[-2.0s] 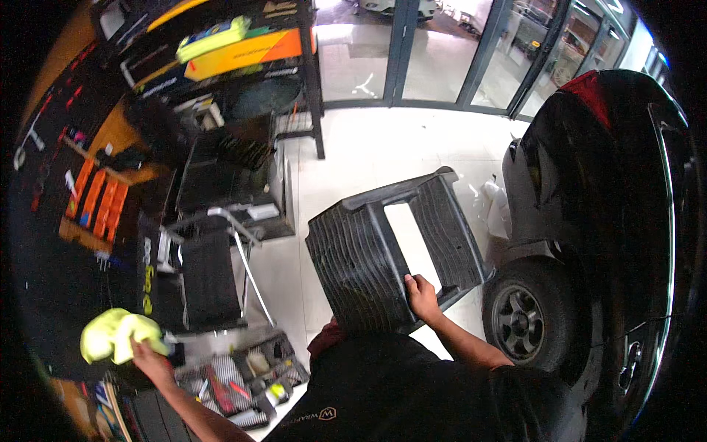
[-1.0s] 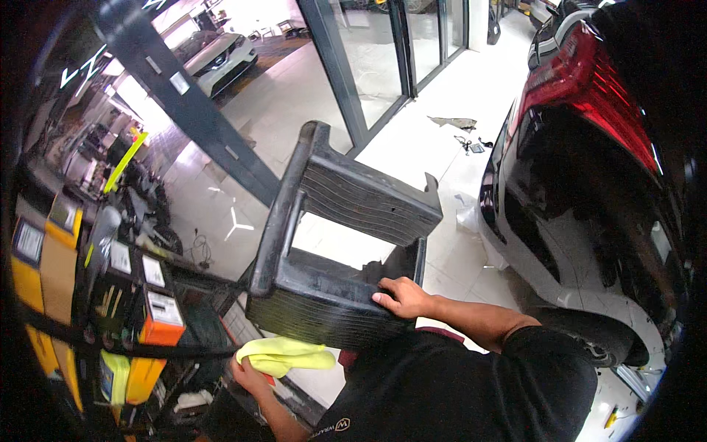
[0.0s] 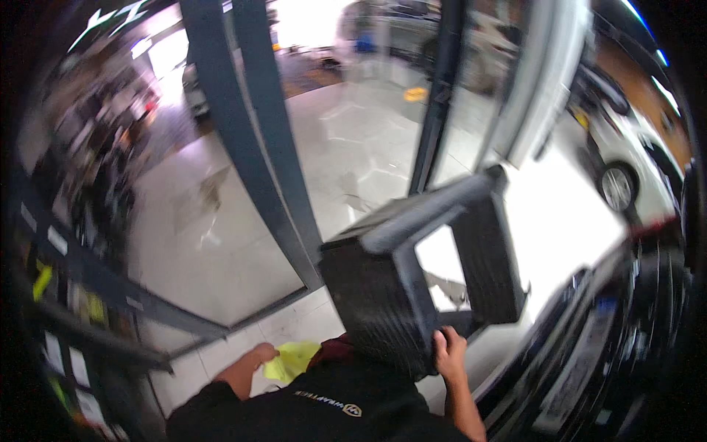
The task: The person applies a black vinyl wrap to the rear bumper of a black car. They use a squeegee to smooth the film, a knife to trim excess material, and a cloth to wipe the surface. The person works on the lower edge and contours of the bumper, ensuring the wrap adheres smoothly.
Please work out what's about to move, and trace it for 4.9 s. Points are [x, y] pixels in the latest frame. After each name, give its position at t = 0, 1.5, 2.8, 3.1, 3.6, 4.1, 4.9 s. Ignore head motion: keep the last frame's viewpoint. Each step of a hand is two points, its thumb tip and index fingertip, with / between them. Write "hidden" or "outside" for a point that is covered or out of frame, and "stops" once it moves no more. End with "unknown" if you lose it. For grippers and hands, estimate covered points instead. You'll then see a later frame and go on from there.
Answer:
black plastic step stool: [414, 276] [623, 148] [670, 276] [673, 291] hidden hidden hidden
yellow microfiber cloth: [292, 360] [477, 210] [629, 220] [640, 244] [656, 267] hidden hidden
left hand: [281, 357]/[273, 356] [479, 208]/[473, 206] [628, 223]/[626, 222] [638, 235]/[636, 234] [658, 272]/[657, 271] unknown
right hand: [436, 332]/[439, 331] [583, 210]/[580, 219] [644, 316]/[638, 320] [648, 329]/[641, 331] [650, 342]/[645, 344] [645, 359]/[641, 361] [639, 385]/[634, 390]

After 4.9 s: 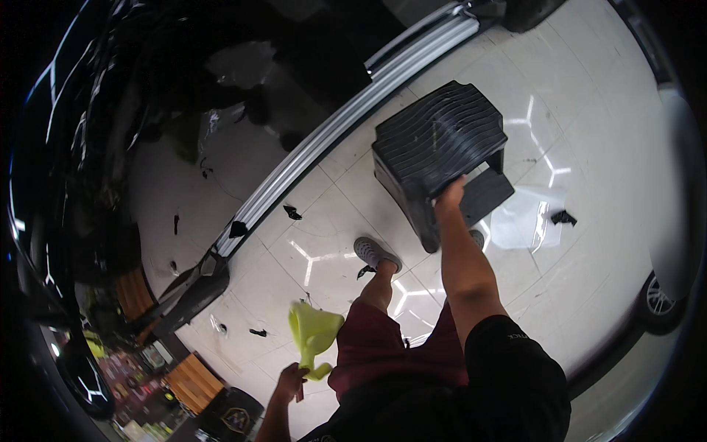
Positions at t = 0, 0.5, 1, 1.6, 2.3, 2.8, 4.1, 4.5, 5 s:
black plastic step stool: [442, 155] [395, 196] [388, 258] [381, 216] stops
yellow microfiber cloth: [313, 334] [288, 324] [283, 287] [306, 274] [327, 274] [321, 269] [213, 92] [239, 102] [254, 241]
red squeegee with blue edge: hidden hidden hidden hidden hidden [327, 213] [388, 163] [412, 152] [423, 173]
left hand: [307, 369]/[307, 372] [300, 373]/[297, 376] [298, 327]/[298, 325] [345, 277]/[338, 276] [339, 205]/[337, 196] [327, 259]/[312, 240] [249, 62]/[232, 42] [259, 91]/[246, 70] [249, 270]/[256, 267]
right hand: [463, 174]/[449, 171] [406, 231]/[393, 224] [393, 239]/[401, 229] [364, 210]/[366, 199] [338, 245]/[338, 216] [334, 218]/[323, 207] [388, 163]/[385, 155] [410, 153]/[408, 144] [423, 173]/[420, 160]

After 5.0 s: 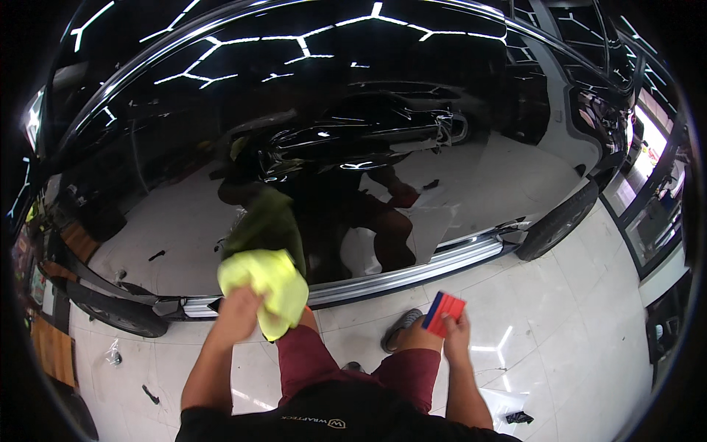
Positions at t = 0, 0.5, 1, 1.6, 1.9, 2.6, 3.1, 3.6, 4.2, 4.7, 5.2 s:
yellow microfiber cloth: [265, 287] [276, 339] [276, 329] [272, 323] stops
red squeegee with blue edge: [444, 314] [364, 176] [282, 131] [353, 168] [325, 180] [312, 171] [307, 175] [303, 178] [311, 175] [315, 166] [317, 165]
black vinyl wrap piece: [370, 138] [370, 138] [370, 138] [381, 131] [384, 137] [368, 130] [367, 126] [363, 126] [352, 127] [342, 127] [344, 118]
left hand: [256, 296]/[260, 301] [283, 371]/[280, 368] [318, 352]/[313, 352] [302, 188]/[307, 182] [304, 189]/[306, 189] [291, 186]/[293, 187] [286, 188]/[295, 179] [280, 186]/[285, 185] [283, 185]/[276, 181] [265, 183]/[261, 174] [263, 173]/[269, 163]
right hand: [444, 313]/[445, 303] [383, 184]/[363, 165] [308, 131]/[290, 122] [343, 178]/[355, 163] [321, 180]/[314, 172] [317, 178]/[311, 170] [319, 177]/[309, 176] [301, 185]/[308, 180] [308, 182]/[316, 178] [310, 175]/[321, 167] [313, 172]/[322, 165]

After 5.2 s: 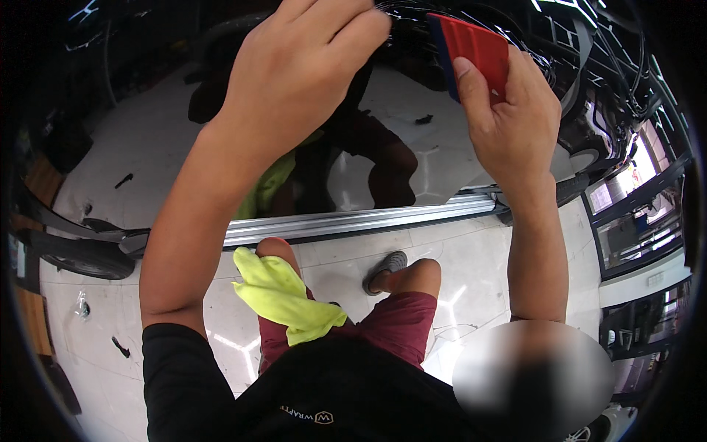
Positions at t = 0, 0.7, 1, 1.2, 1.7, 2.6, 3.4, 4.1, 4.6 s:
red squeegee with blue edge: [470, 55] [424, 37] [399, 30] [394, 34] [391, 46] [477, 75] [403, 78] [398, 91] [409, 93]
black vinyl wrap piece: [407, 22] [405, 27] [391, 26] [383, 26] [382, 17] [419, 57] [368, 75] [367, 79] [377, 88]
left hand: [348, 36]/[383, 18] [355, 59]/[371, 45] [350, 56]/[372, 44] [346, 55]/[370, 41] [344, 56]/[359, 39] [394, 55]/[396, 57] [360, 81]/[367, 77] [373, 94]/[368, 89] [360, 100]/[364, 98]
right hand: [461, 63]/[479, 58] [432, 56]/[437, 38] [421, 52]/[435, 54] [423, 58]/[431, 56] [412, 68]/[416, 55] [465, 81]/[477, 64] [399, 81]/[401, 65] [404, 102]/[391, 90] [405, 101]/[397, 88]

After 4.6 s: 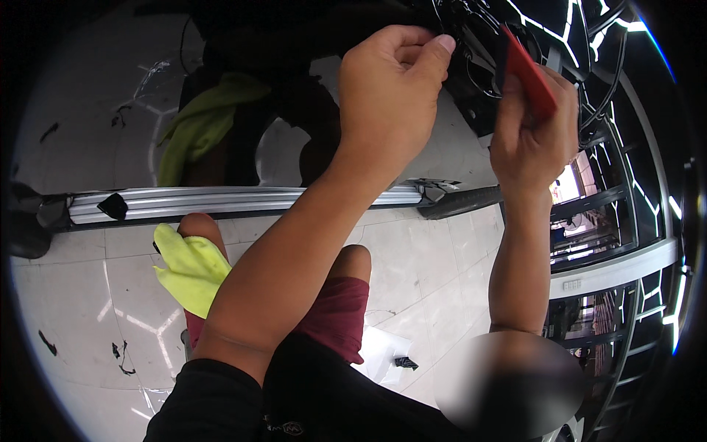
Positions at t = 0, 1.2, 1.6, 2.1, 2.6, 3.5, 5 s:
red squeegee with blue edge: [527, 73] [519, 76] [513, 119] [539, 154] [530, 30] [551, 45] [553, 60]
black vinyl wrap piece: [475, 42] [464, 34] [463, 38] [492, 34] [527, 9] [573, 29] [589, 57]
left hand: [447, 46]/[436, 45] [431, 36]/[424, 40] [436, 50]/[426, 39] [464, 34]/[455, 41] [506, 23]/[499, 37] [546, 15]/[519, 25] outside
right hand: [505, 77]/[520, 60] [499, 76]/[512, 58] [515, 117]/[536, 90] [556, 168]/[523, 87] [523, 70]/[549, 24] [543, 76]/[566, 50] [546, 83]/[561, 62]

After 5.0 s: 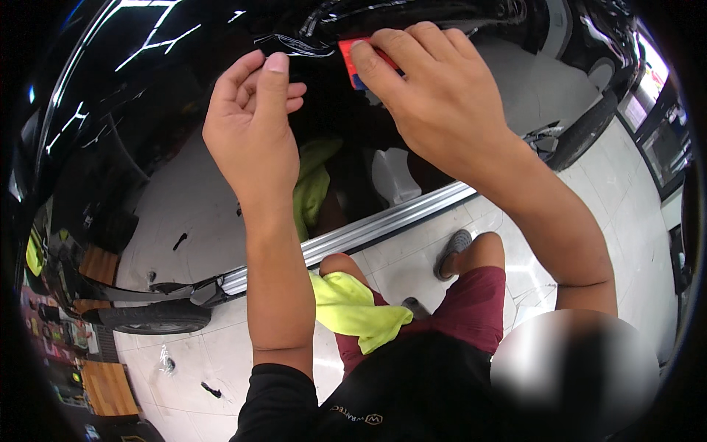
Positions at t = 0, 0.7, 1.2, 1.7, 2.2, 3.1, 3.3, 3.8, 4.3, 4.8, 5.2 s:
red squeegee with blue edge: [362, 62] outside outside outside [360, 51] outside outside outside outside [298, 43] [298, 74]
black vinyl wrap piece: [359, 28] outside [317, 2] outside outside outside outside outside [324, 15] [331, 5] [338, 20]
left hand: [277, 58]/[267, 55] [255, 16]/outside [236, 15]/[243, 1] outside [265, 15]/[252, 11] outside outside outside [248, 26]/outside [249, 45]/[233, 46] [245, 63]/[239, 63]
right hand: [384, 79]/[369, 53] outside outside outside [358, 42]/[363, 25] outside outside outside outside [287, 35]/[316, 31] [295, 98]/[301, 68]

